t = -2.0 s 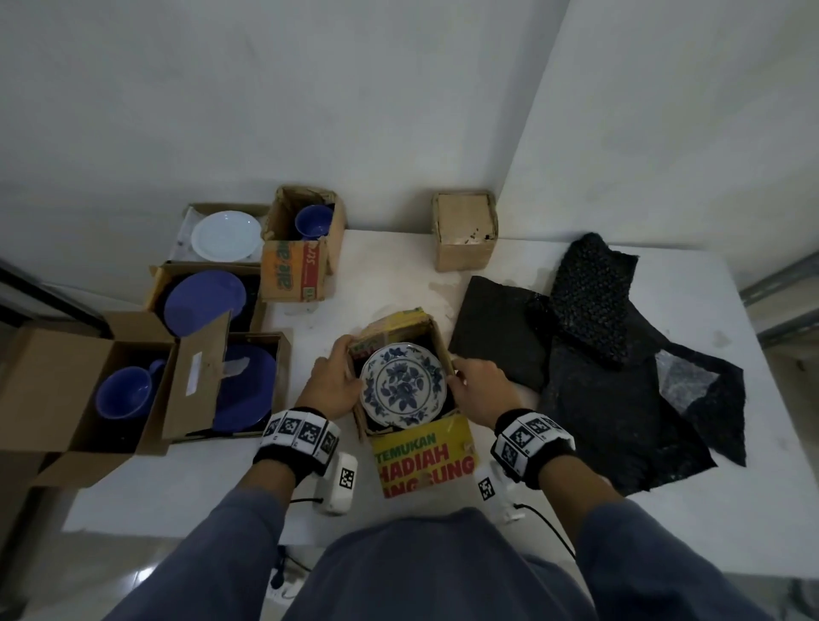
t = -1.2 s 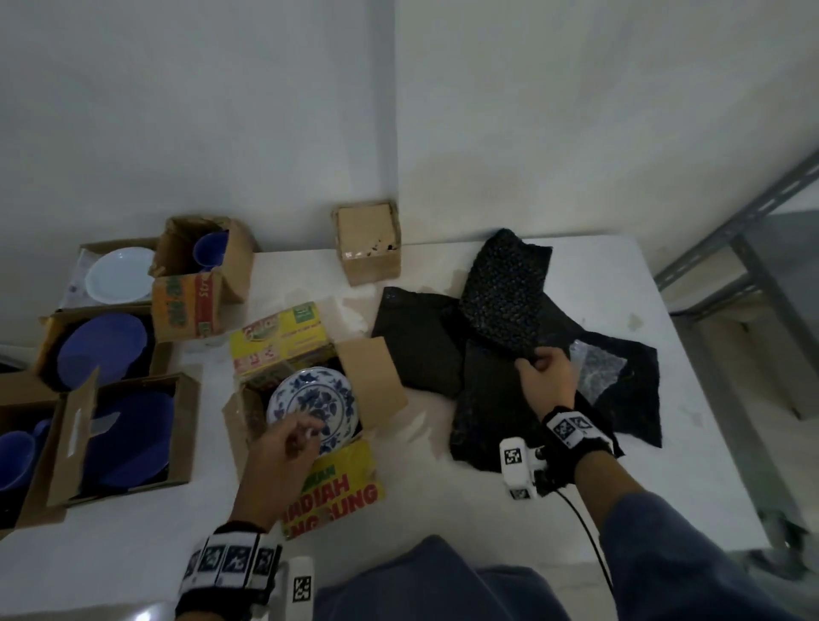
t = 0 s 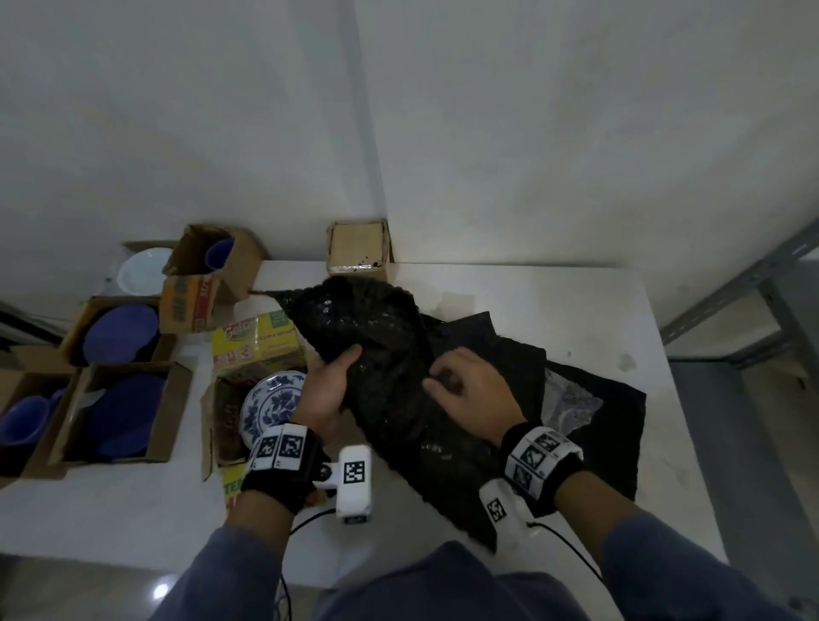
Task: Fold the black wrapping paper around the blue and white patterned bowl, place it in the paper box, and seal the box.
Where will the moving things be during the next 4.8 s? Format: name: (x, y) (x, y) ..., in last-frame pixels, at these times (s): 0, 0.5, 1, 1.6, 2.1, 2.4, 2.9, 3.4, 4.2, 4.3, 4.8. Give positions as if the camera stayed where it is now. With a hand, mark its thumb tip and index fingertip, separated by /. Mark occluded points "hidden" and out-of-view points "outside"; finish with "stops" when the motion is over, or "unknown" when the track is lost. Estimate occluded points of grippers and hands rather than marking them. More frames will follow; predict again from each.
black bubble wrap sheet: (390, 391) (357, 369) (316, 383) (266, 336) (285, 335) (269, 358) (251, 393) (252, 402) (269, 395) (265, 395) (255, 410)
left hand: (361, 342)/(355, 343) (338, 395)/(328, 372) (249, 379)/(248, 356) (189, 310)/(183, 291) (236, 319)/(240, 302) (222, 347)/(224, 330) (188, 412)/(191, 387) (197, 433)/(200, 439) (211, 415)/(201, 402) (204, 410)/(201, 400) (196, 428)/(182, 394)
right hand: (424, 381)/(431, 375) (391, 345)/(395, 332) (335, 360)/(325, 322) (286, 292)/(287, 282) (310, 248)/(321, 255) (307, 339)/(307, 333) (256, 351)/(251, 352) (279, 353)/(276, 341) (299, 372)/(327, 344) (305, 373)/(325, 348) (304, 388)/(322, 348)

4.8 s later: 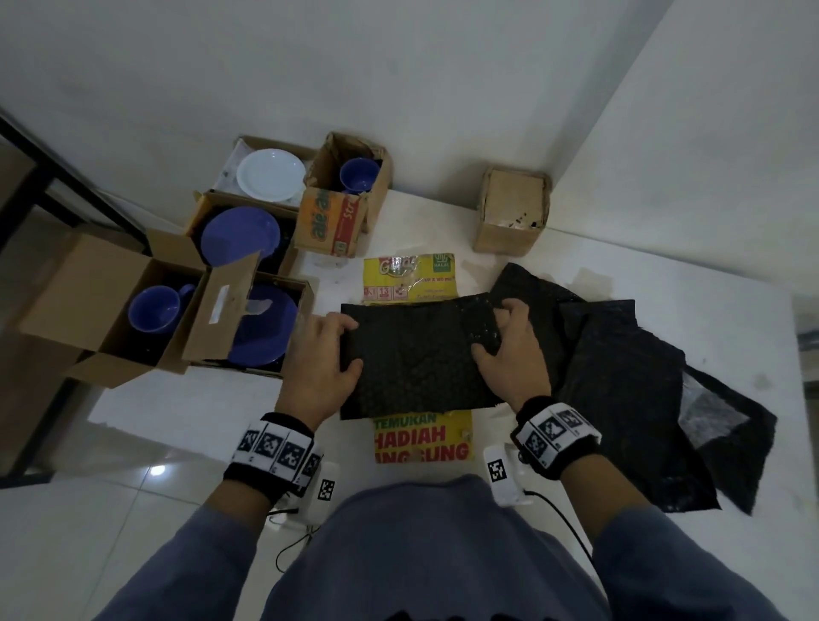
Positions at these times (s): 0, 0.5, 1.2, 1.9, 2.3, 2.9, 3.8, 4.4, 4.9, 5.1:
black bubble wrap sheet: (420, 356) (414, 346) (415, 333) (415, 338) (416, 343) (415, 350) (417, 353) hidden hidden hidden
left hand: (361, 361)/(355, 325) (383, 384)/(398, 347) (396, 365)/(403, 333) (401, 368)/(392, 327) (390, 373)/(405, 344) (388, 376)/(408, 330) (357, 369)/(331, 358) (361, 405)/(393, 380) (377, 382)/(382, 360) (378, 372)/(359, 318)
right hand: (474, 345)/(498, 307) (435, 375)/(432, 335) (423, 365)/(430, 327) (411, 366)/(431, 313) (434, 368)/(431, 351) (429, 352)/(425, 323) (489, 340)/(515, 310) (476, 391)/(447, 370) (452, 381)/(452, 347) (440, 375)/(459, 314)

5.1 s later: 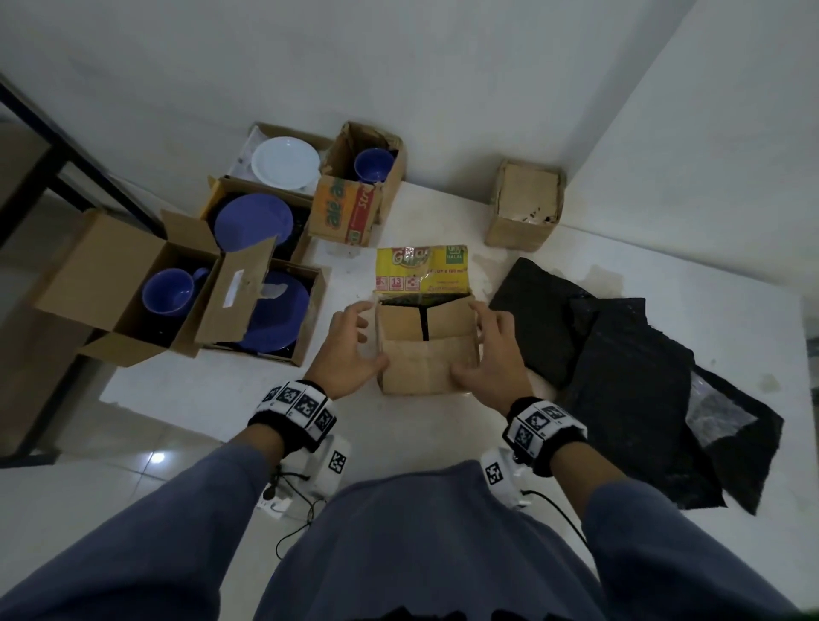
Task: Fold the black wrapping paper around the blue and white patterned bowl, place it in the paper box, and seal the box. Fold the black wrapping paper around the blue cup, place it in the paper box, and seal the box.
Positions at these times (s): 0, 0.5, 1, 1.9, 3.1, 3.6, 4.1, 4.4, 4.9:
cardboard box with yellow printed flaps: (426, 342) (426, 346) (425, 345) (426, 345) (452, 191) stops
left hand: (390, 359)/(372, 306) (381, 307)/(385, 293) (384, 340)/(391, 329) (411, 376)/(422, 346) (360, 414)/(353, 346) (379, 300)/(387, 294) unknown
right hand: (451, 365)/(472, 304) (455, 357)/(493, 307) (450, 359)/(462, 322) (443, 398)/(435, 380) (462, 227)/(449, 217) (449, 246)/(449, 232) unknown

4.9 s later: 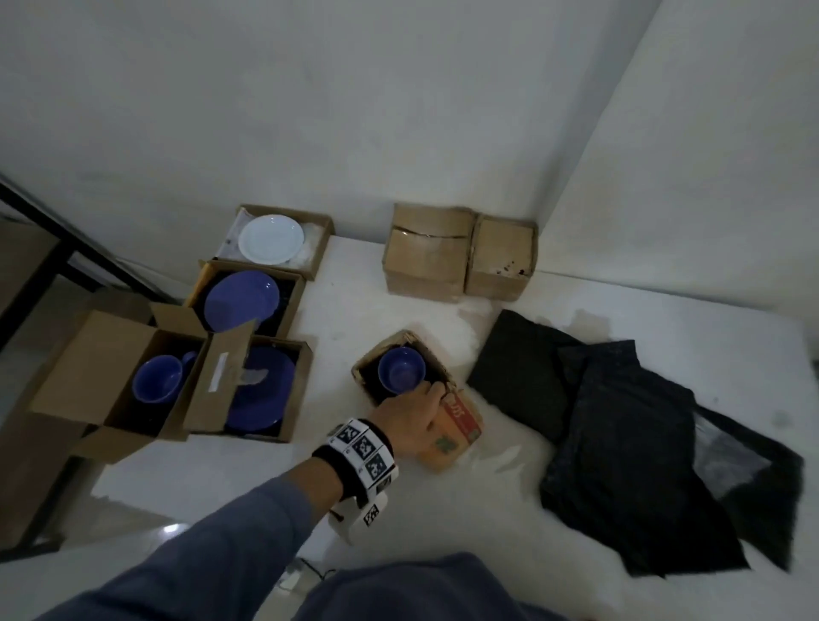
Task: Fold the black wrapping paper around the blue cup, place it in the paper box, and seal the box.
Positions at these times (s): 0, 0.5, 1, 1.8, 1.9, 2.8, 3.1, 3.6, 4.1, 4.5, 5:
cardboard box with orange flap: hidden (476, 417) (468, 451) (463, 474) stops
blue cup: hidden (476, 391) (488, 413) (500, 413) (500, 413) (500, 413) hidden hidden hidden hidden hidden
black wrapping sheet: (621, 448) (621, 448) (640, 459) (655, 453) (647, 436) (748, 328) (670, 354) (528, 419) (478, 426) (472, 417) (475, 416)

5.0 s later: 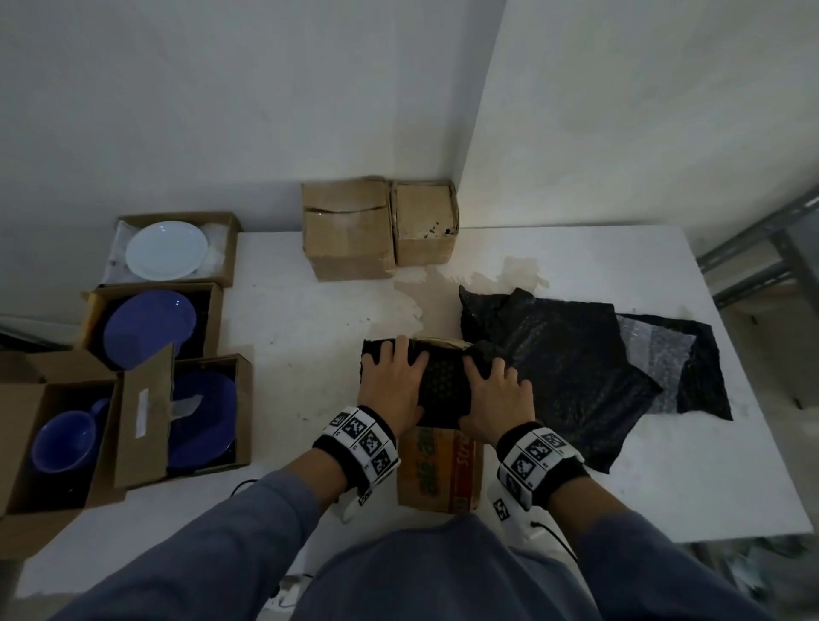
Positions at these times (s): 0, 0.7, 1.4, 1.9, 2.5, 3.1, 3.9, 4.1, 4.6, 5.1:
black wrapping sheet: (438, 382) (438, 380) (440, 377) (439, 374) (437, 381) (440, 391) (430, 388) (428, 387) (421, 389) (422, 387)
left hand: (421, 407)/(421, 351) (415, 379)/(419, 361) (426, 397)/(420, 365) (414, 371)/(417, 352) (412, 381)/(417, 359) (421, 388)/(423, 366) (356, 357)/(356, 328) (349, 356)/(348, 329) (346, 353)/(342, 325) (416, 413)/(438, 367)
right hand: (460, 414)/(470, 351) (453, 398)/(468, 359) (433, 406)/(467, 364) (422, 408)/(465, 363) (420, 408)/(464, 369) (461, 393)/(474, 370) (506, 372)/(503, 369) (508, 363)/(504, 362) (503, 362)/(502, 370) (476, 435)/(479, 408)

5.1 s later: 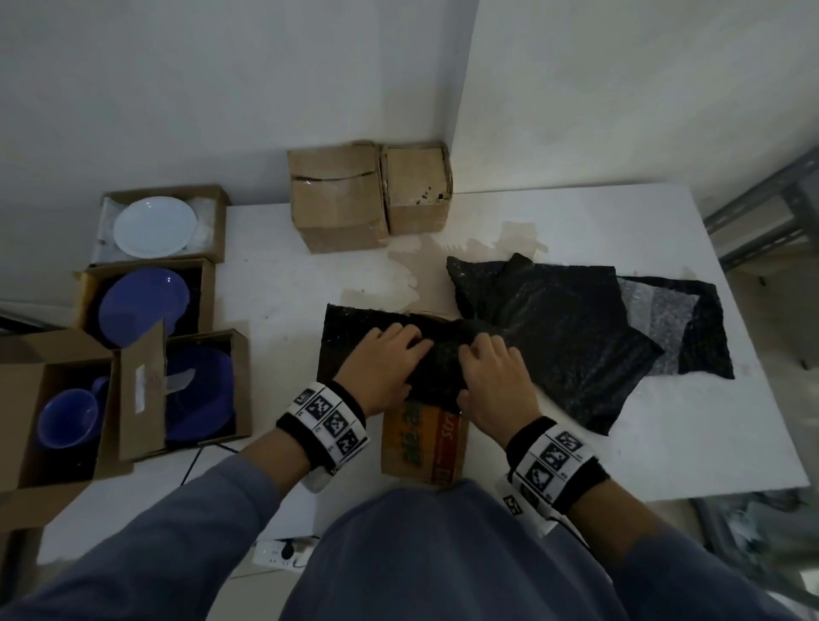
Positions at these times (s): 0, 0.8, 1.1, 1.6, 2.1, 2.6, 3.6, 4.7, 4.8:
cardboard box with orange flap: (425, 410) (425, 410) (425, 410) (425, 410) (426, 405) (437, 411) (492, 373) (486, 359) (491, 360)
black wrapping sheet: (416, 356) (426, 351) (427, 352) (428, 352) (424, 354) (418, 380) (449, 369) (452, 350) (453, 349)
left hand: (411, 382)/(432, 335) (407, 376)/(433, 335) (405, 368)/(434, 330) (418, 370)/(434, 334) (404, 334)/(421, 309) (405, 379)/(389, 351) (436, 377)/(443, 356) (439, 379)/(441, 342) (438, 373)/(440, 341)
right hand: (471, 401)/(474, 375) (449, 366)/(453, 353) (453, 367)/(453, 351) (445, 365)/(447, 359) (434, 384)/(441, 361) (437, 371)/(439, 351) (464, 372)/(464, 347) (459, 363)/(461, 344) (458, 364)/(460, 346)

